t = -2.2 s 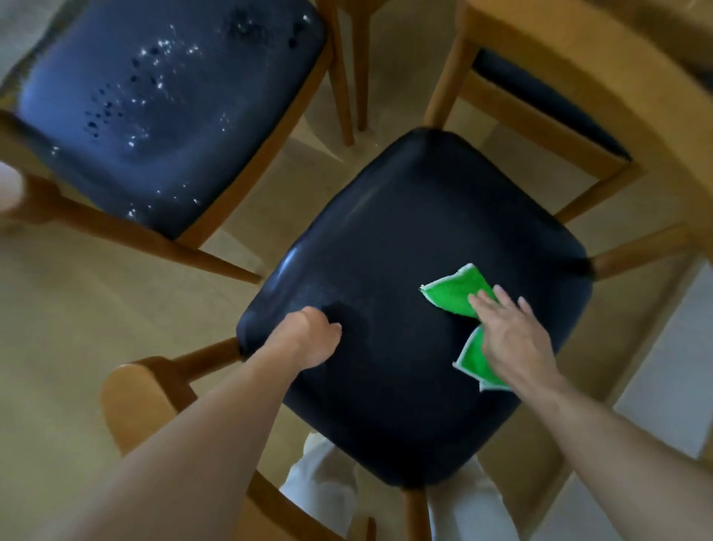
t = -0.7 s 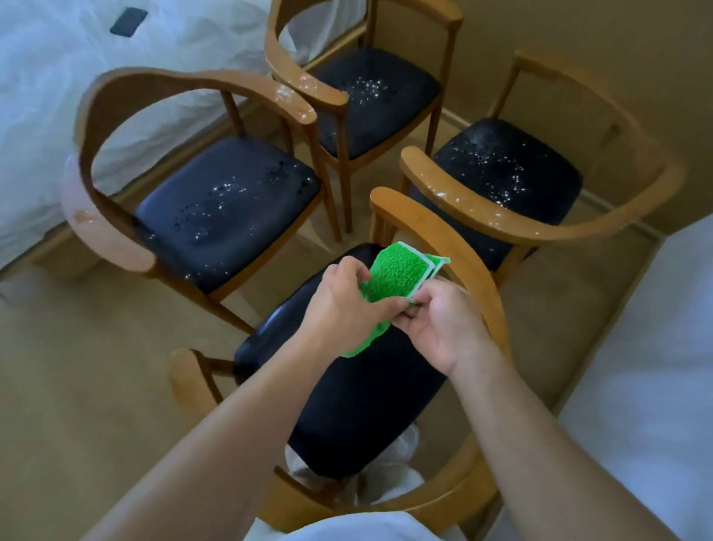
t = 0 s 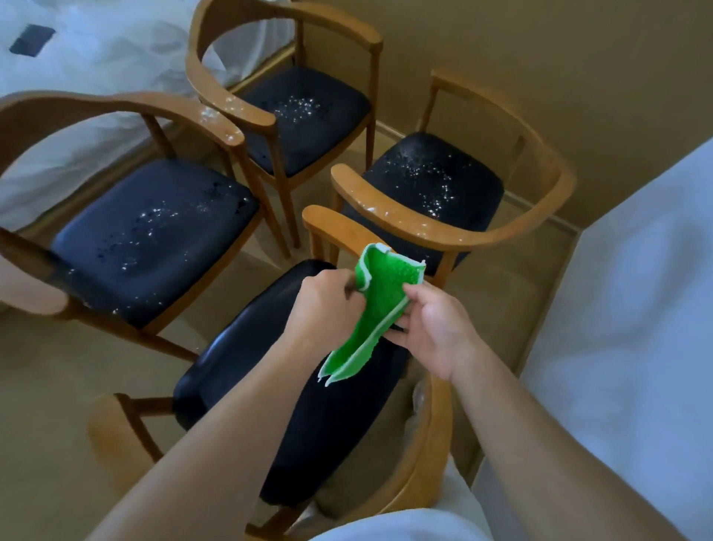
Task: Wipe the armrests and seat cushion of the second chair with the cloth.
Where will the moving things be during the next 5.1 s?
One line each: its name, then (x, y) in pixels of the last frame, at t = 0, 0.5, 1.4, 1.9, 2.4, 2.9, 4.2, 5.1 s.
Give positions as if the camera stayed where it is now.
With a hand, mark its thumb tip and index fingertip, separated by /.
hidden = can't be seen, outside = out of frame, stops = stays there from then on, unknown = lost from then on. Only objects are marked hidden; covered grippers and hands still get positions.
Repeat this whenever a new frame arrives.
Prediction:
green cloth with white trim: (377, 303) (451, 225) (410, 214) (382, 218) (351, 188) (336, 178) (382, 218) (366, 204)
left hand: (349, 290)/(350, 304) (417, 222)/(423, 208) (375, 219)/(377, 217) (333, 215)/(308, 211) stops
right hand: (402, 287)/(380, 276) (481, 197)/(458, 195) (410, 181)/(407, 189) (390, 237)/(375, 220) (359, 211)/(343, 191) (344, 204)/(328, 183) (404, 242)/(387, 220) (386, 236)/(369, 214)

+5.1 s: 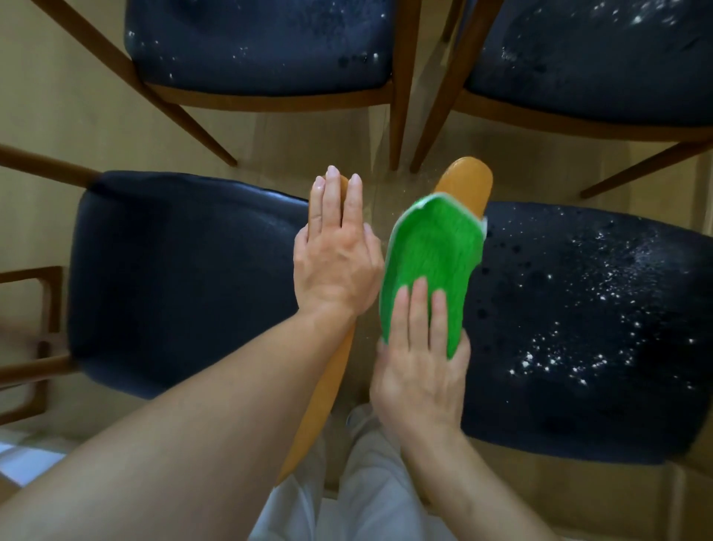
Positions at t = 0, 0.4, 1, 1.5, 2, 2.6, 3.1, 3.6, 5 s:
green cloth with white trim: (431, 271) (485, 156) (420, 330) (436, 243) (453, 468) outside (453, 489) (487, 498) (665, 397)
left hand: (364, 225)/(348, 179) (365, 226)/(351, 180) (365, 225)/(352, 179) (366, 225)/(353, 180) (365, 226)/(353, 180) (384, 232)/(362, 182) (499, 273)/(496, 212) (485, 228)/(499, 159) (673, 382)/(651, 378)
right hand: (386, 340)/(411, 287) (421, 193)/(449, 127) (389, 391)/(423, 337) (448, 150)/(462, 136) (408, 469)/(421, 424) (464, 507)/(477, 496) (478, 444)/(447, 438) (551, 408)/(511, 430) outside/(670, 370)

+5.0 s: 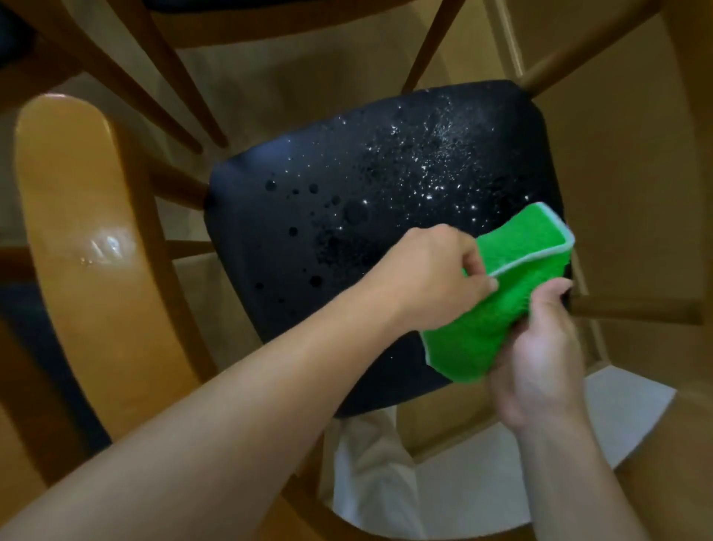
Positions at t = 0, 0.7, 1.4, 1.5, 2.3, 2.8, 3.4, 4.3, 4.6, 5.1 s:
green cloth with white trim: (499, 292) (495, 183) (472, 135) (469, 129) (438, 122) (386, 242) (362, 315) (458, 242) (414, 296) (433, 288)
left hand: (497, 273)/(479, 278) (311, 188)/(209, 149) (303, 264)/(230, 148) (304, 264)/(225, 150) (306, 262)/(228, 153) (304, 266)/(230, 152) (315, 254)/(224, 152) unknown
right hand: (557, 271)/(497, 255) (463, 167)/(499, 139) (441, 116)/(467, 90) (442, 94)/(469, 83) (403, 90)/(409, 91) (357, 267)/(340, 227) (325, 336)/(319, 292) (431, 244)/(439, 206) (372, 302)/(399, 264) (387, 299)/(417, 259)

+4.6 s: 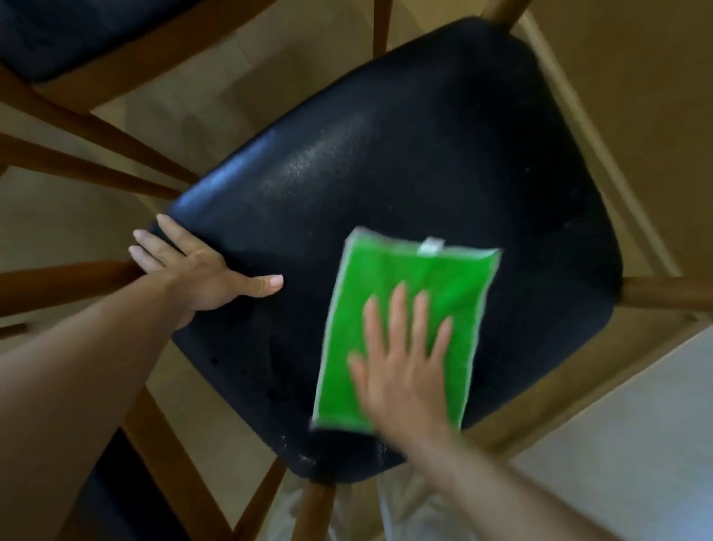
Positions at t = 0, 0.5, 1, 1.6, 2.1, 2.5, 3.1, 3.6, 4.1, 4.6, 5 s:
green cloth with white trim: (403, 332) (426, 317) (405, 347) (389, 354) (393, 335) (439, 214) (490, 182) (342, 338) (436, 122) (461, 101) (316, 158)
right hand: (353, 349)/(376, 296) (370, 342)/(399, 284) (353, 376)/(381, 295) (354, 394)/(361, 321) (356, 363)/(370, 300) (406, 226)/(426, 178) (462, 179)/(502, 135) (344, 381)/(322, 324) (394, 116)/(449, 81) (435, 78)/(459, 39) (272, 172)/(276, 126)

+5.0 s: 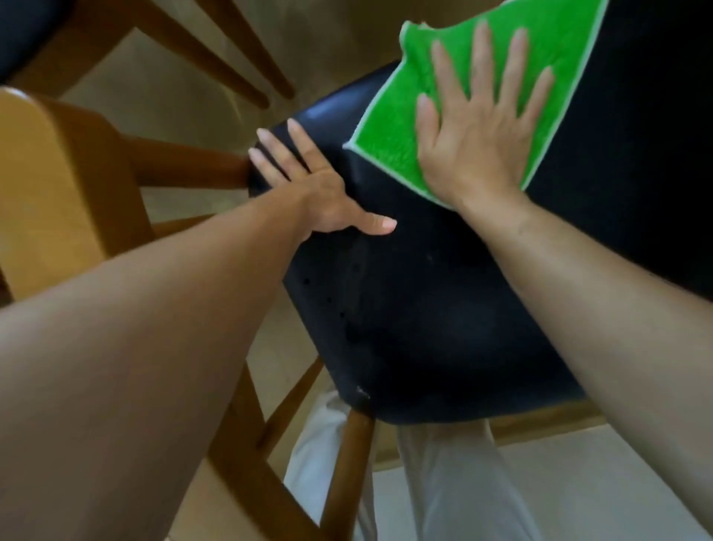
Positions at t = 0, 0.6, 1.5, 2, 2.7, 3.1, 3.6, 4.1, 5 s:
green cloth with white trim: (474, 95) (371, 329) (350, 318) (510, 254) (460, 228) (365, 210) (321, 263) (311, 157) (514, 115)
left hand: (406, 229)/(284, 123) (356, 228)/(343, 170) (184, 324)/(41, 217) (175, 327)/(29, 225) (190, 332)/(46, 224) (200, 333)/(59, 221) (201, 330)/(62, 223) (201, 334)/(71, 222) (404, 259)/(351, 178)
right hand: (423, 99)/(439, 46) (335, 334)/(318, 306) (338, 368)/(317, 335) (447, 283)/(480, 232) (397, 271)/(415, 213) (313, 244)/(321, 172) (298, 329)/(279, 284) (264, 150)/(277, 107) (483, 113)/(498, 49)

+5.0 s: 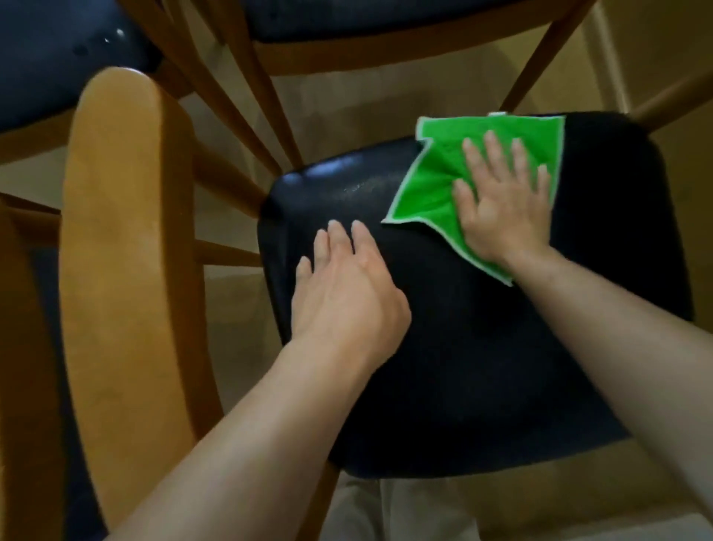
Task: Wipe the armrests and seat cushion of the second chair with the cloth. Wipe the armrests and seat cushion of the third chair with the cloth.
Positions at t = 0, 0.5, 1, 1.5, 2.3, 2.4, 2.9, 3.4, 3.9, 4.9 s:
green cloth with white trim: (481, 190) (442, 203) (590, 165) (547, 330) (515, 379) (504, 433) outside outside outside outside
left hand: (389, 278)/(352, 207) (404, 329)/(367, 199) (414, 334)/(367, 195) (424, 334)/(356, 202) (457, 299)/(410, 238) (546, 323)/(500, 331) outside outside outside outside
right hand: (458, 184)/(469, 145) (402, 232)/(420, 182) (575, 167)/(601, 138) (523, 341)/(549, 297) (540, 369)/(529, 417) (552, 397)/(528, 451) outside outside outside outside

